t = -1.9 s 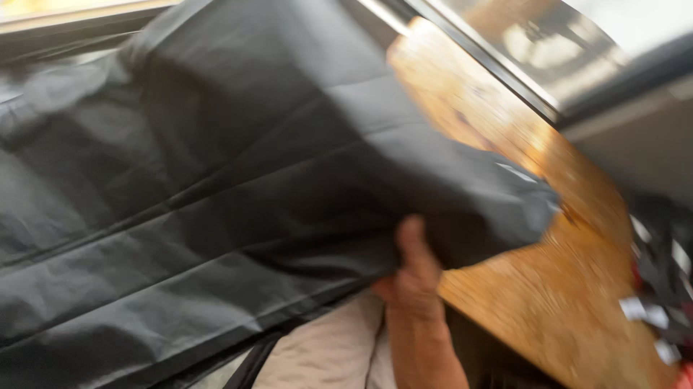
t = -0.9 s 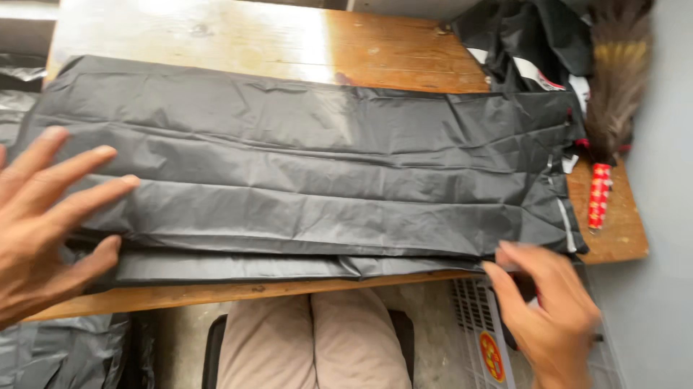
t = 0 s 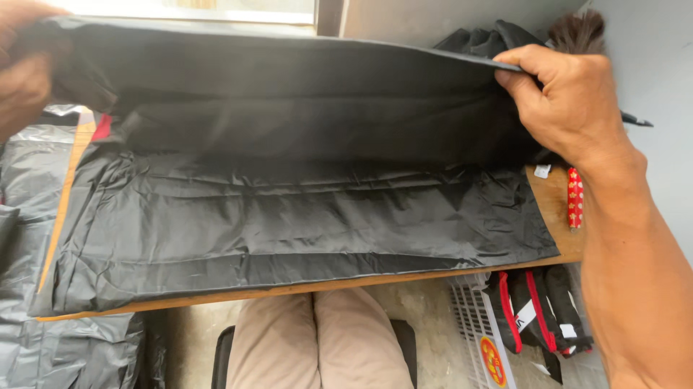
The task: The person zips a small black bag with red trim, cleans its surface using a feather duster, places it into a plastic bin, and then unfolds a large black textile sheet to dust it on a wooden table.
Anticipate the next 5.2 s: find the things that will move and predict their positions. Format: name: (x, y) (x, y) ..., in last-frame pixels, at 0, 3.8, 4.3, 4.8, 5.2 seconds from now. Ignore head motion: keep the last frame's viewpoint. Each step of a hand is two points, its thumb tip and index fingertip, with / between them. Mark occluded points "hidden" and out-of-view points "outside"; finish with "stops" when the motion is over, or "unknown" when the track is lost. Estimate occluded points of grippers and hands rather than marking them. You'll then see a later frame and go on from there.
large black rain garment with red panels: (303, 173) (265, 163) (263, 134) (270, 157) (270, 157)
right hand: (505, 80)/(496, 72) (473, 80)/(482, 75) (397, 3)/outside (415, 167)/(436, 129) (422, 216)/(442, 178)

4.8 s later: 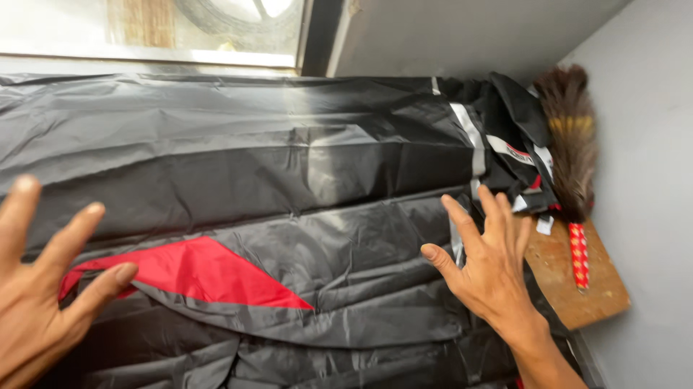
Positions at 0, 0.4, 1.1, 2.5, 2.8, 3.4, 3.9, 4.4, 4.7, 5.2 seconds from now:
large black rain garment with red panels: (260, 221) (260, 221) (260, 221) (260, 221) (260, 221) (260, 221) (260, 221) (260, 221) (251, 273) (259, 279)
brown feather duster with red handle: (572, 168) (572, 168) (572, 168) (374, 195) (433, 185) (362, 208) (442, 209) (322, 211) (379, 205) (116, 262)
right hand: (427, 254)/(445, 206) (434, 305)/(449, 254) (296, 222)/(310, 160) (413, 276)/(400, 238) (441, 273)/(441, 228) (413, 294)/(402, 252) (458, 297)/(456, 245) (381, 279)/(385, 236) (416, 284)/(422, 248) (211, 347)/(212, 289)

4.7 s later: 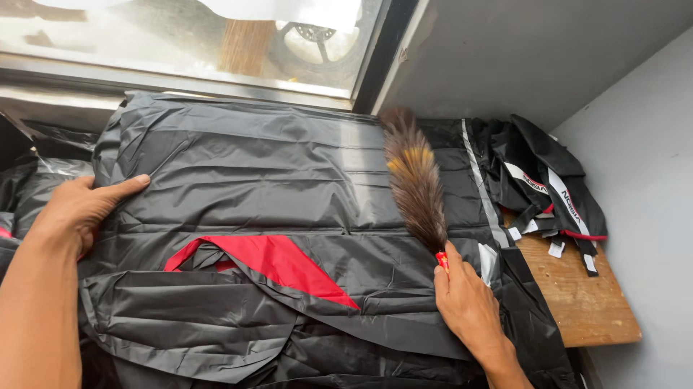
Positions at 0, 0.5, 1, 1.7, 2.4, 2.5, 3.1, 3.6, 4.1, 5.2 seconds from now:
large black rain garment with red panels: (309, 249) (316, 255) (300, 246) (300, 246) (300, 246) (300, 246) (300, 246) (300, 246) (300, 246) (287, 246)
brown feather duster with red handle: (420, 197) (258, 200) (241, 161) (296, 174) (277, 173) (253, 178) (154, 166) (44, 222) (113, 195) (303, 191)
left hand: (150, 183)/(106, 191) (150, 191)/(114, 208) (151, 163)/(126, 133) (291, 188)/(269, 154) (268, 257)/(266, 208) (239, 273)/(238, 222) (154, 278)/(139, 231) (68, 284)/(56, 285) (114, 276)/(107, 261) (129, 116)/(126, 133)
right hand: (442, 277)/(449, 251) (279, 291)/(282, 251) (279, 258)/(276, 214) (302, 252)/(315, 235) (388, 260)/(392, 222) (388, 260)/(392, 223) (388, 264)/(394, 225) (388, 262)/(393, 224) (388, 259)/(392, 223) (299, 280)/(284, 231)

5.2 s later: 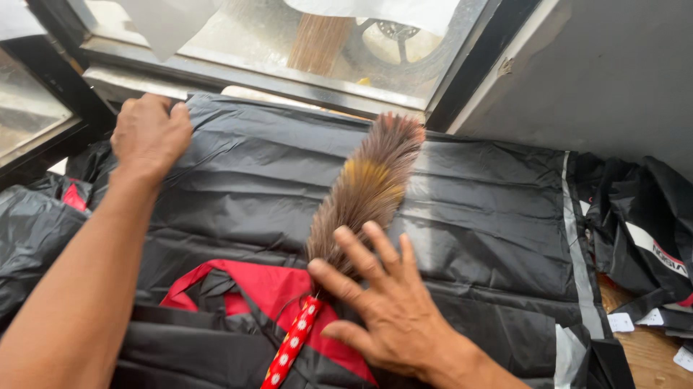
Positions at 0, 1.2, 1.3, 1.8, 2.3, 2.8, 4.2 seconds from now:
large black rain garment with red panels: (325, 276) (310, 269) (311, 271) (336, 274) stops
brown feather duster with red handle: (349, 221) (349, 221) (349, 221) (349, 221) (355, 220) (427, 235) (439, 263)
left hand: (184, 114)/(181, 130) (197, 101)/(179, 105) (193, 98)/(175, 102) (187, 82)/(177, 76) (327, 343)/(334, 267) (366, 286)/(378, 259) (365, 273)/(364, 225)
right hand: (328, 334)/(319, 271) (319, 336)/(314, 279) (319, 336)/(314, 278) (319, 335)/(315, 276) (353, 324)/(346, 269) (417, 346)/(435, 279) (491, 366)/(485, 320)

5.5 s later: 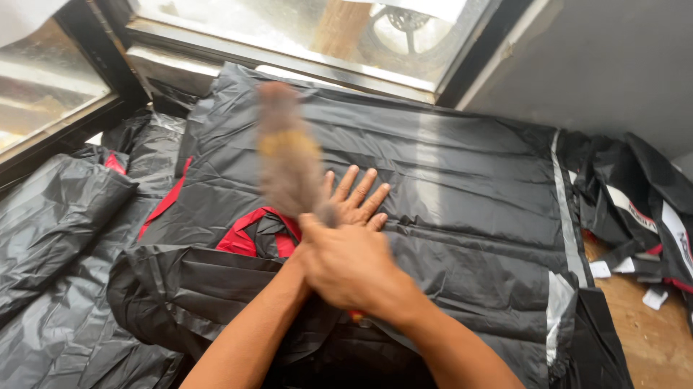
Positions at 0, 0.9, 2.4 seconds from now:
brown feather duster with red handle: (295, 178) (467, 331) (547, 320)
left hand: (381, 224)/(387, 193) (374, 296)/(377, 239) (361, 308)/(366, 253)
right hand: (320, 253)/(315, 230) outside outside

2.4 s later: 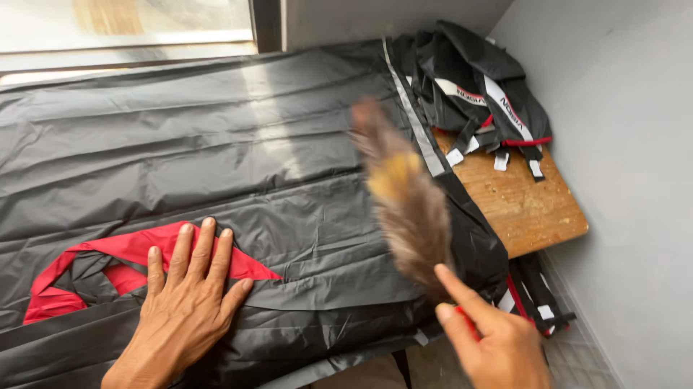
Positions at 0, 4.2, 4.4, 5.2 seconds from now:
large black rain garment with red panels: (238, 221) (263, 277) (240, 224) (246, 232)
brown feather duster with red handle: (414, 221) (483, 142) stops
right hand: (443, 318)/(439, 275) (537, 190)/(533, 183) (452, 163)/(469, 161) (432, 168)/(447, 131)

